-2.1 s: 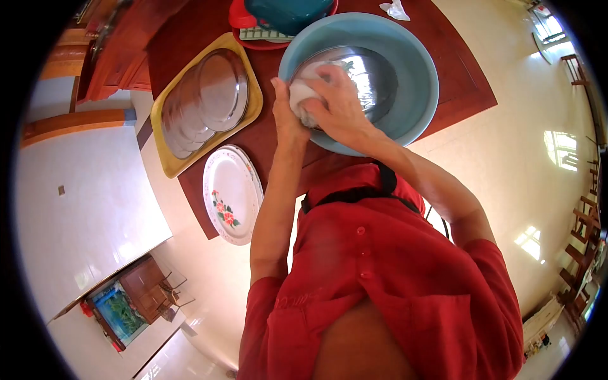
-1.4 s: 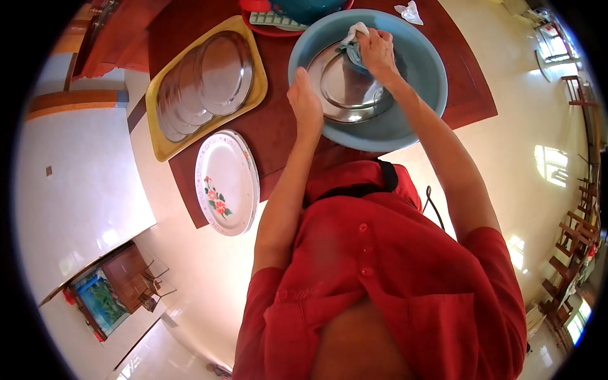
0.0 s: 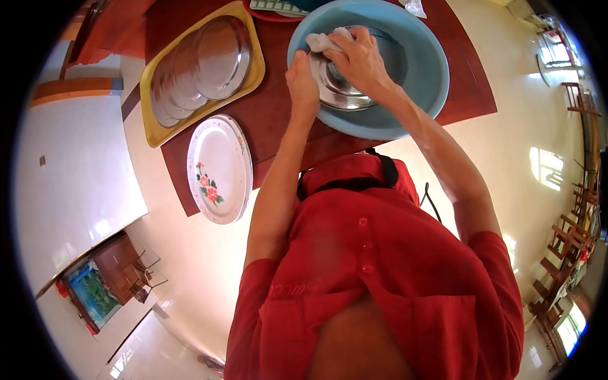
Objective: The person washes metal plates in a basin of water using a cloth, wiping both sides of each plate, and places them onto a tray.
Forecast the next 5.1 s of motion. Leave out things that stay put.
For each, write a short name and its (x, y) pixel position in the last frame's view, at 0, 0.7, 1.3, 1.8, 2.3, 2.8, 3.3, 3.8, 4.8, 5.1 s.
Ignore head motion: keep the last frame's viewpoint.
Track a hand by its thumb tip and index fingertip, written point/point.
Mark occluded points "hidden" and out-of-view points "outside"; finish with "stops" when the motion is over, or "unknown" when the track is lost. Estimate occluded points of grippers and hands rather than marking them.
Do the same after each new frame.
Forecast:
oval metal plate: (350, 72) (357, 67) (356, 68) (352, 72) (356, 65) (352, 65) (356, 67) (349, 72) (341, 82) (339, 78)
white dishcloth: (329, 44) (326, 58) (317, 61) (342, 38) (334, 76) (393, 55) (346, 72) (377, 47) (387, 59) (387, 59)
left hand: (298, 50)/(315, 45) (292, 50)/(319, 53) (288, 52)/(318, 51) (296, 52)/(318, 60) (305, 55)/(316, 55) (305, 52)/(313, 59) (306, 54)/(313, 55) (307, 59)/(316, 69) (287, 69)/(299, 75) (286, 58)/(295, 66)
right hand: (329, 53)/(328, 37) (332, 62)/(323, 48) (314, 70)/(318, 57) (332, 35)/(335, 24) (341, 90)/(340, 71) (397, 55)/(406, 53) (348, 90)/(344, 73) (375, 40)/(377, 32) (389, 57)/(381, 39) (394, 70)/(390, 48)

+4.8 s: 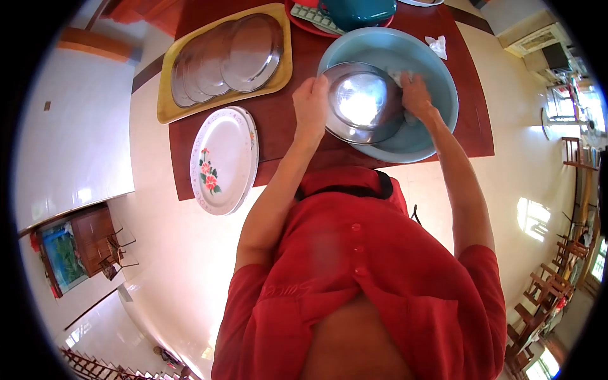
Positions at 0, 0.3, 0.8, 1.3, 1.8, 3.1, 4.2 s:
white dishcloth: (404, 90) (404, 90) (413, 104) (414, 94) (415, 86) (402, 81) (424, 97)
left hand: (320, 78)/(328, 87) (322, 68)/(326, 78) (323, 64)/(317, 69) (325, 69)/(311, 69) (402, 64)/(421, 82) (417, 97)/(409, 86) (412, 86)/(410, 75)
right hand: (406, 89)/(403, 72) (408, 102)/(409, 81) (412, 97)/(414, 80) (409, 84)/(417, 87) (419, 68)/(422, 53) (388, 50)/(388, 65) (430, 100)/(423, 76)

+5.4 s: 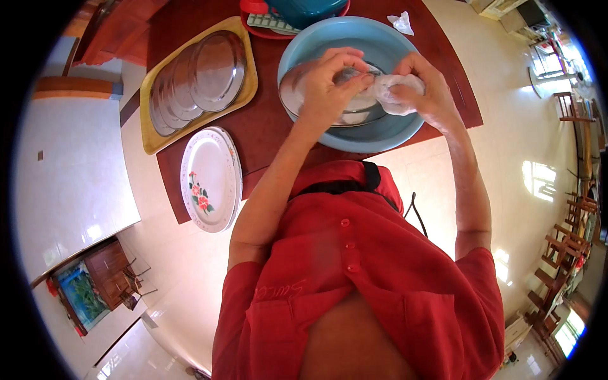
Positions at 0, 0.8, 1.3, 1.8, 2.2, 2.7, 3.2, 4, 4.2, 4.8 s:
oval metal plate: (333, 93) (337, 88) (344, 89) (321, 83) (314, 64) (339, 59) (348, 68) (358, 79) (357, 76) (356, 70)
white dishcloth: (397, 94) (399, 90) (336, 55) (374, 54) (387, 57) (319, 63) (398, 99) (404, 110) stops
left hand: (371, 82)/(365, 68) (305, 75)/(294, 68) (314, 67)/(324, 60) (268, 65)/(278, 58) (256, 56)/(264, 48) (275, 51)/(305, 50) (378, 125)/(381, 92) (351, 98)/(349, 90) (353, 96)/(347, 88) (326, 88)/(314, 79)
right hand: (396, 91)/(402, 82) (412, 69)/(405, 61) (330, 84)/(326, 54) (371, 43)/(373, 33) (384, 54)/(395, 46) (308, 89)/(314, 50) (388, 58)/(385, 52) (395, 74)/(393, 63) (397, 76)/(395, 62) (397, 74)/(399, 61)

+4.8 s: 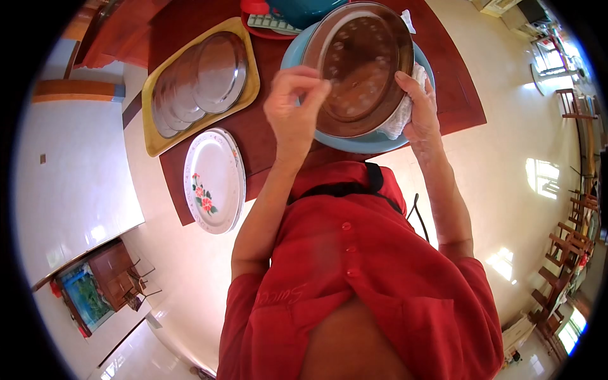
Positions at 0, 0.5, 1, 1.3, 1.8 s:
oval metal plate: (358, 69) (335, 62) (361, 79) (346, 63) (320, 74)
white dishcloth: (403, 109) (391, 109) (393, 36) (302, 75) (365, 31)
left hand: (327, 89)/(315, 80) (317, 110)/(307, 73) (326, 128)/(324, 80) (303, 105)/(297, 74) (284, 117)/(279, 80)
right hand: (399, 74)/(400, 60) (388, 79)/(393, 76) (384, 22)/(399, 7) (298, 101)/(288, 73) (366, 35)/(360, 13)

